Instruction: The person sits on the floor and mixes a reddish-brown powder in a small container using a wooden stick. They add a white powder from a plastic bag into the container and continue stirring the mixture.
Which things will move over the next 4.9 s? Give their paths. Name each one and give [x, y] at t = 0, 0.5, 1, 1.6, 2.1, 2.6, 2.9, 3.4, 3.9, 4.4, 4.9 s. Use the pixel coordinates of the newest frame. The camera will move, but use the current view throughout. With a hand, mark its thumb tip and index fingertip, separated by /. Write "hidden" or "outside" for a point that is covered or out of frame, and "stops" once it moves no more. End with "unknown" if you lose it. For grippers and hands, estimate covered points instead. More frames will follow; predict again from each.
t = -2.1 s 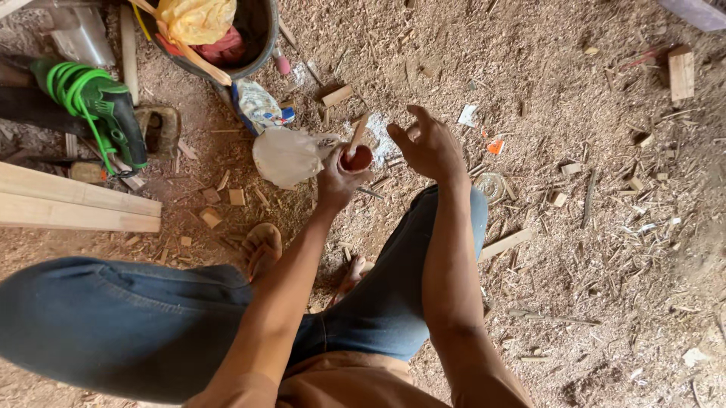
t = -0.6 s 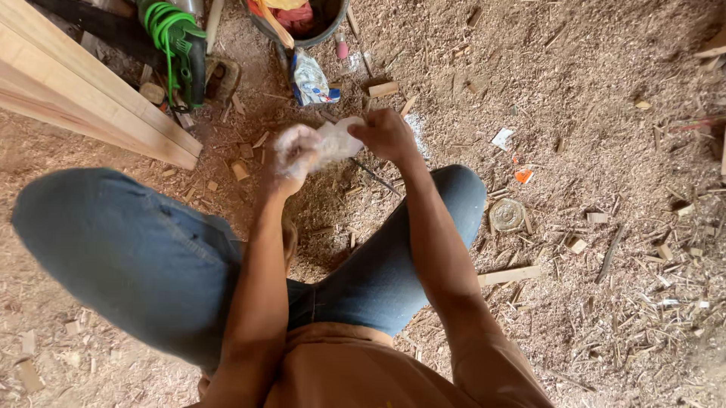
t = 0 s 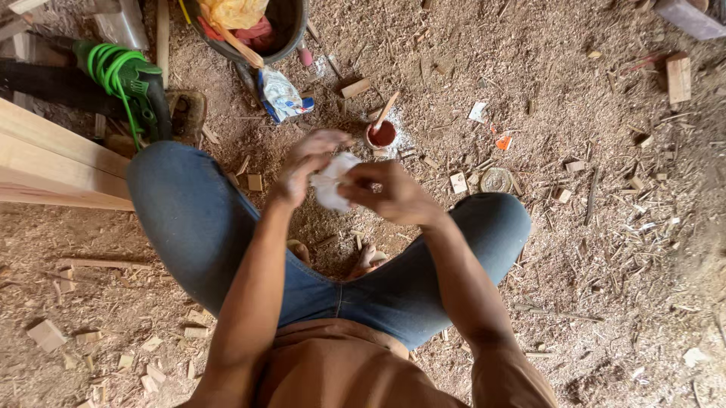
white plastic bag of powder: [334, 182] [411, 188] [417, 180] [421, 175] [423, 168] [426, 162] [428, 160] [429, 158] [431, 158] [432, 163] [430, 165]
left hand: [328, 170]/[341, 156] [385, 174]/[421, 185] [395, 171]/[409, 180] [400, 163]/[422, 169] [405, 160]/[428, 164] [415, 156]/[432, 160] [420, 156]/[434, 160] [424, 158]/[436, 160] [428, 160]/[437, 163] [433, 168]/[441, 170] [432, 176]/[439, 178]
right hand: [351, 193]/[350, 196] [432, 110]/[432, 121] [412, 100]/[418, 114] [414, 104]/[418, 110] [418, 106]/[421, 112] [417, 113]/[418, 115] [415, 114]/[416, 117] [413, 114]/[413, 116] [415, 113]/[415, 116] stops

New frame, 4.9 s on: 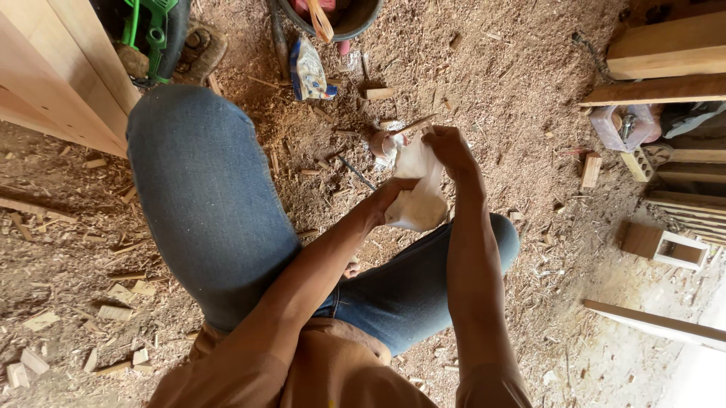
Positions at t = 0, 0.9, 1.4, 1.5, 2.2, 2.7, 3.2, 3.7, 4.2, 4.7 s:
small reddish-brown container: [382, 144] [382, 144] [382, 144] [382, 144] [382, 144] [380, 143] [384, 138] [378, 169] stops
wooden stirring stick: [412, 125] [412, 125] [412, 125] [412, 125] [412, 125] [407, 125] [414, 108] [434, 159] [439, 174] [436, 174]
white plastic bag of powder: [417, 188] [335, 115] [269, 13] outside [296, 11] stops
left hand: [438, 202]/[432, 204] [304, 142]/[283, 124] [297, 150]/[277, 135] [302, 149]/[282, 132] [339, 171]/[336, 162] [352, 186]/[346, 167] [367, 172]/[371, 125] [385, 193]/[395, 154] [394, 201]/[402, 160] [401, 199]/[397, 157]
right hand: [425, 136]/[420, 139] [342, 77]/[340, 82] outside outside [437, 145]/[448, 147] [370, 149]/[415, 126] [372, 147]/[415, 111] [446, 134]/[431, 153] [479, 159]/[461, 190] [475, 164]/[455, 193]

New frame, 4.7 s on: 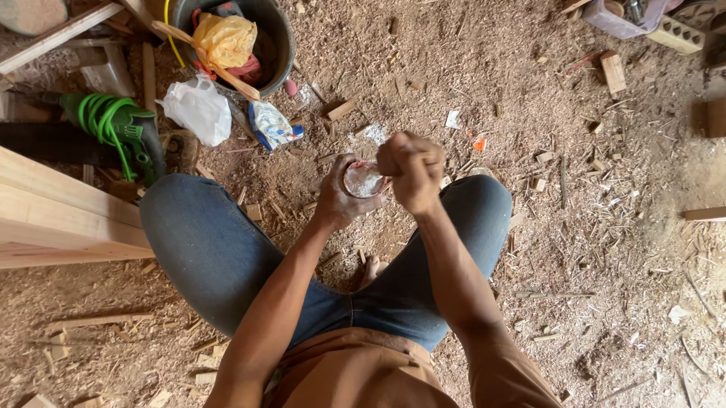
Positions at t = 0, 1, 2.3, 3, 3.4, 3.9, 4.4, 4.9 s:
wooden stirring stick: [373, 171] [370, 171] [358, 175] [394, 162] [383, 166] [372, 173] [360, 179] [341, 176]
right hand: [410, 141]/[414, 174] [397, 146]/[402, 180] [406, 152]/[405, 183] [386, 156]/[392, 186] [386, 157]/[393, 186] [386, 161]/[395, 191] [396, 161]/[405, 192] [396, 166]/[401, 197]

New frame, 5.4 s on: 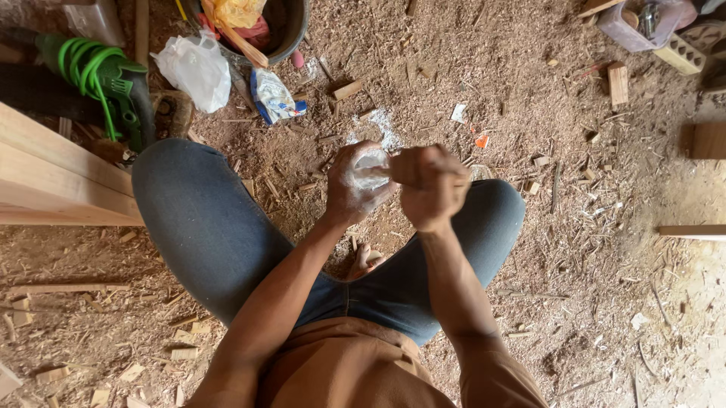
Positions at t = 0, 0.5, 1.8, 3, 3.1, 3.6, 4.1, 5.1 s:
wooden stirring stick: [381, 171] [390, 163] [395, 159] [400, 173] [402, 161] [390, 176] [392, 168] [399, 167]
right hand: [435, 159]/[432, 189] [439, 164]/[429, 190] [452, 142]/[436, 174] [453, 141]/[440, 176] [455, 148]/[438, 180] [435, 152]/[431, 186] [436, 157]/[429, 188] [447, 166]/[435, 189]

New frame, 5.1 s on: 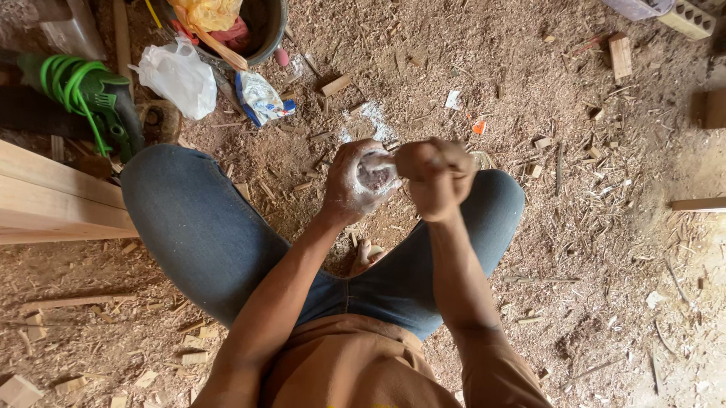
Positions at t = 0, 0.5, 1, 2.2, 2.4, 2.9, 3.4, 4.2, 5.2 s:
wooden stirring stick: [387, 162] [395, 164] [384, 164] [389, 177] [392, 168] [396, 183] [384, 168] [395, 169] [405, 164]
right hand: [435, 157]/[426, 181] [450, 132]/[441, 167] [441, 142]/[436, 176] [450, 159]/[445, 192] [448, 166]/[433, 191] [438, 175]/[439, 207] [444, 156]/[439, 190] [444, 163]/[429, 183] [476, 156]/[460, 187]

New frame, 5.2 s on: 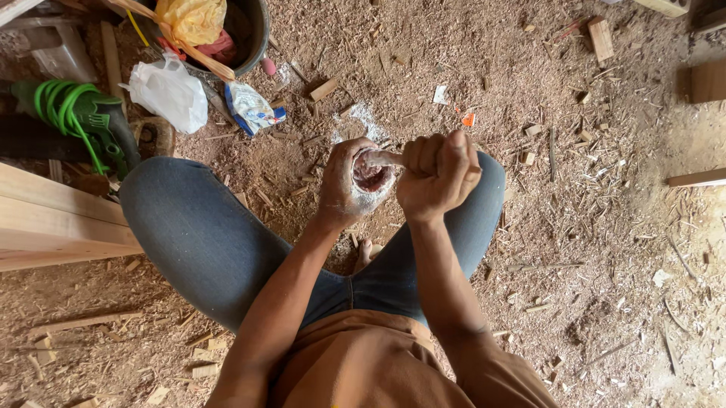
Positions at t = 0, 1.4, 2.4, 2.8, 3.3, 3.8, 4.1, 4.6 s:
small reddish-brown container: [371, 171] [383, 196] [385, 180] [388, 180] [388, 152] [387, 124] [383, 135] [383, 142]
wooden stirring stick: [389, 159] [395, 187] [391, 210] [425, 210] [414, 120] [411, 107] [418, 110] [415, 120]
white plastic bag of powder: [168, 93] [168, 93] [168, 93] [168, 93] [168, 93] [168, 93] [168, 93] [183, 102]
left hand: [392, 178]/[371, 143] [395, 224]/[393, 163] [397, 201]/[386, 153] [397, 199]/[385, 153] [400, 167]/[386, 131] [381, 148]/[369, 111] [370, 153]/[359, 115] [171, 97]/[146, 74]
right hand: [458, 144]/[446, 177] [442, 202]/[453, 221] [382, 273]/[406, 280] [488, 252]/[477, 275] [422, 118]/[445, 97] [440, 125]/[460, 108] [441, 119]/[461, 102] [432, 118]/[437, 107]

